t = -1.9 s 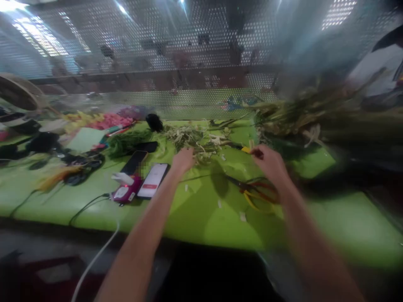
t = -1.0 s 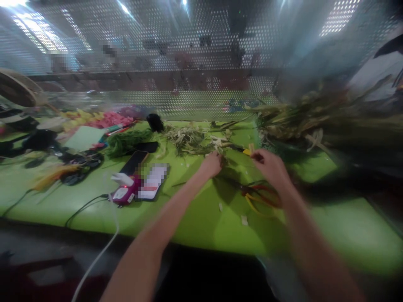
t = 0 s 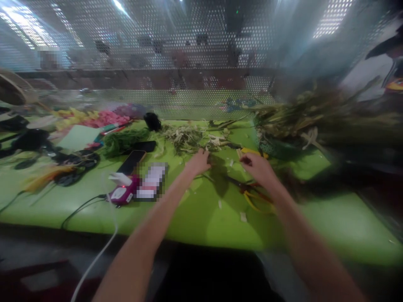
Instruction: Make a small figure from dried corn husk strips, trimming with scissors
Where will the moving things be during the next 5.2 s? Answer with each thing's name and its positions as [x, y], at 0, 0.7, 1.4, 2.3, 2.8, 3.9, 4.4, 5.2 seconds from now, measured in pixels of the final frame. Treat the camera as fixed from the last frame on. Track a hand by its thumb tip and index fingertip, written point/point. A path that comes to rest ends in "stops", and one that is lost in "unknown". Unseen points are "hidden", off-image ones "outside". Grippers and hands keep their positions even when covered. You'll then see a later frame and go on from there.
yellow and orange handled scissors: [250, 192] [250, 192] [250, 192] [250, 192] [250, 192] [251, 195] [243, 184] [243, 184]
handful of husk scraps: hidden [234, 161] [205, 187] [212, 203] hidden hidden hidden hidden
left hand: [211, 165]/[210, 156] [202, 153]/[201, 155] [198, 205]/[202, 191] [180, 197]/[181, 187] [206, 204]/[202, 183] [254, 234]/[255, 213] [244, 176]/[247, 177] [237, 176]/[241, 178]
right hand: [243, 164]/[241, 163] [242, 167]/[235, 161] [199, 178]/[196, 169] [209, 210]/[205, 193] unknown

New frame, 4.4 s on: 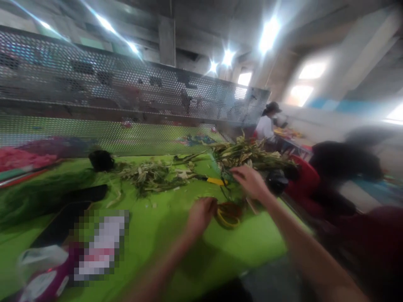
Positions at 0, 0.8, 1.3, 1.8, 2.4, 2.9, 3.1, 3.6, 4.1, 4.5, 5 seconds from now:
large pointed corn husk: hidden [228, 147] [204, 147] [185, 156] [205, 168] [197, 172] [192, 174] [175, 173] [171, 179] [177, 185] [205, 195]
left hand: [215, 204]/[217, 204] [210, 206]/[213, 207] [184, 181]/[181, 173] [186, 183]/[183, 181] [188, 189]/[191, 194] [188, 184]/[191, 186] [190, 187]/[190, 185] [180, 183]/[177, 184] [181, 183]/[173, 178] [184, 184]/[175, 176] [208, 193]/[199, 180]
right hand: [234, 174]/[229, 171] [236, 137]/[235, 138] [216, 134]/[212, 134] [193, 166]/[194, 158] [196, 180]/[197, 180] [197, 189]/[195, 184] [194, 191]/[193, 185] [188, 195]/[189, 191] [186, 195]/[183, 189] [196, 203]/[196, 202] [230, 211]/[230, 209]

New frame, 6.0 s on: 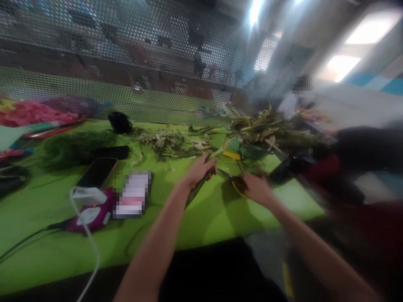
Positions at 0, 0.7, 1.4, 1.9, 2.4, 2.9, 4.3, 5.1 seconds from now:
yellow and orange handled scissors: [236, 182] [245, 178] [242, 175] [242, 176] [240, 178] [238, 181] stops
large pointed corn husk: [204, 170] [201, 172] [207, 178] [212, 177] [211, 178] [196, 181] [205, 169] [200, 167]
left hand: [217, 159]/[216, 156] [217, 159]/[215, 160] [223, 168]/[218, 171] [227, 173]/[225, 171] [225, 173]/[224, 170] [212, 157]/[209, 156] [214, 159]/[214, 161] [207, 156]/[203, 156]
right hand: [248, 189]/[239, 178] [241, 184]/[235, 177] [232, 178]/[236, 181] [232, 178]/[234, 179] [230, 179]/[232, 181] [232, 185]/[236, 181] [213, 162]/[218, 164] [215, 166]/[215, 163]

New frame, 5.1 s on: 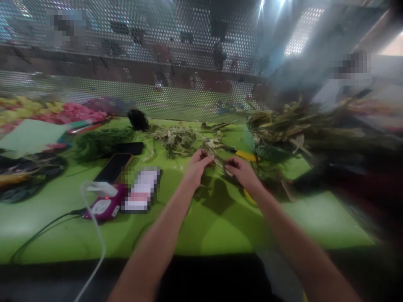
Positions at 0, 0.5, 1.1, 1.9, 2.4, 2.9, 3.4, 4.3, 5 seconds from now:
large pointed corn husk: [207, 169] [202, 169] [200, 171] [202, 170] [213, 151] [208, 141] [220, 146] [234, 149] [234, 150]
left hand: [214, 157]/[211, 156] [205, 152]/[200, 155] [200, 148]/[194, 152] [209, 168]/[207, 164] [206, 156]/[212, 143] [225, 163]/[222, 157] [228, 172]/[222, 161] [221, 166]/[221, 165] [218, 162]/[218, 163]
right hand: [224, 168]/[224, 165] [218, 175]/[228, 176] [220, 166]/[229, 170] unknown

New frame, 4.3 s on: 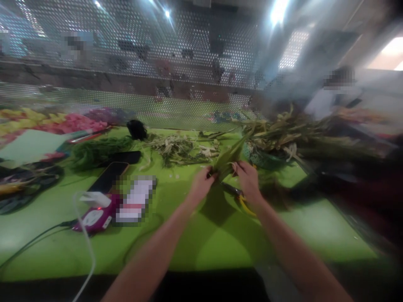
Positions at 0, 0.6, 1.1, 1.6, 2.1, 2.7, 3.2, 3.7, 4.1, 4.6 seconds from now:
large pointed corn husk: [229, 158] [229, 159] [231, 164] [229, 162] [232, 164] [241, 167] [233, 169] [218, 154] [213, 155] [211, 158]
narrow pale green husk leaf: hidden hidden hidden hidden hidden [192, 168] [181, 148] [182, 154] stops
left hand: [216, 174]/[217, 173] [214, 170]/[214, 171] [216, 170]/[216, 172] [225, 177]/[215, 166] [225, 178]/[217, 167] [190, 158]/[191, 160] [187, 155]/[174, 144] [215, 175]/[214, 176] [217, 171]/[215, 171] [218, 179]/[218, 172]
right hand: [233, 163]/[234, 172] [236, 163]/[236, 169] [241, 164]/[239, 168] [226, 168]/[226, 170] [225, 171]/[226, 171] [239, 161]/[239, 161] [235, 161]/[234, 163] [223, 170]/[227, 166] [225, 171]/[227, 173] [227, 169]/[228, 170]

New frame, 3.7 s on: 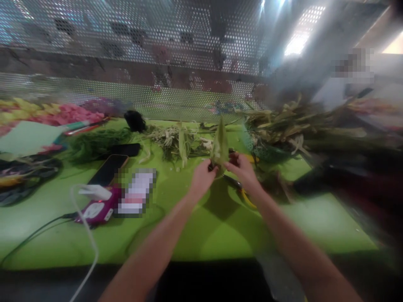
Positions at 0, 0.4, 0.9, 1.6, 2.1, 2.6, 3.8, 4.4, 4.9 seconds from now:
large pointed corn husk: [220, 146] [214, 147] [213, 150] [215, 145] [217, 146] [221, 148] [194, 143] [212, 145] [226, 148]
left hand: [217, 168]/[216, 169] [219, 164]/[216, 164] [220, 172]/[220, 165] [221, 168]/[217, 167] [220, 169]/[217, 168] [219, 167]/[217, 169] [199, 152]/[196, 149] unknown
right hand: [225, 163]/[230, 159] [227, 164]/[229, 166] [229, 162]/[230, 163] [225, 168]/[225, 168] [225, 170]/[225, 172] [224, 170]/[224, 172] [235, 161]/[237, 163] [225, 162]/[230, 165] [220, 167]/[228, 164]

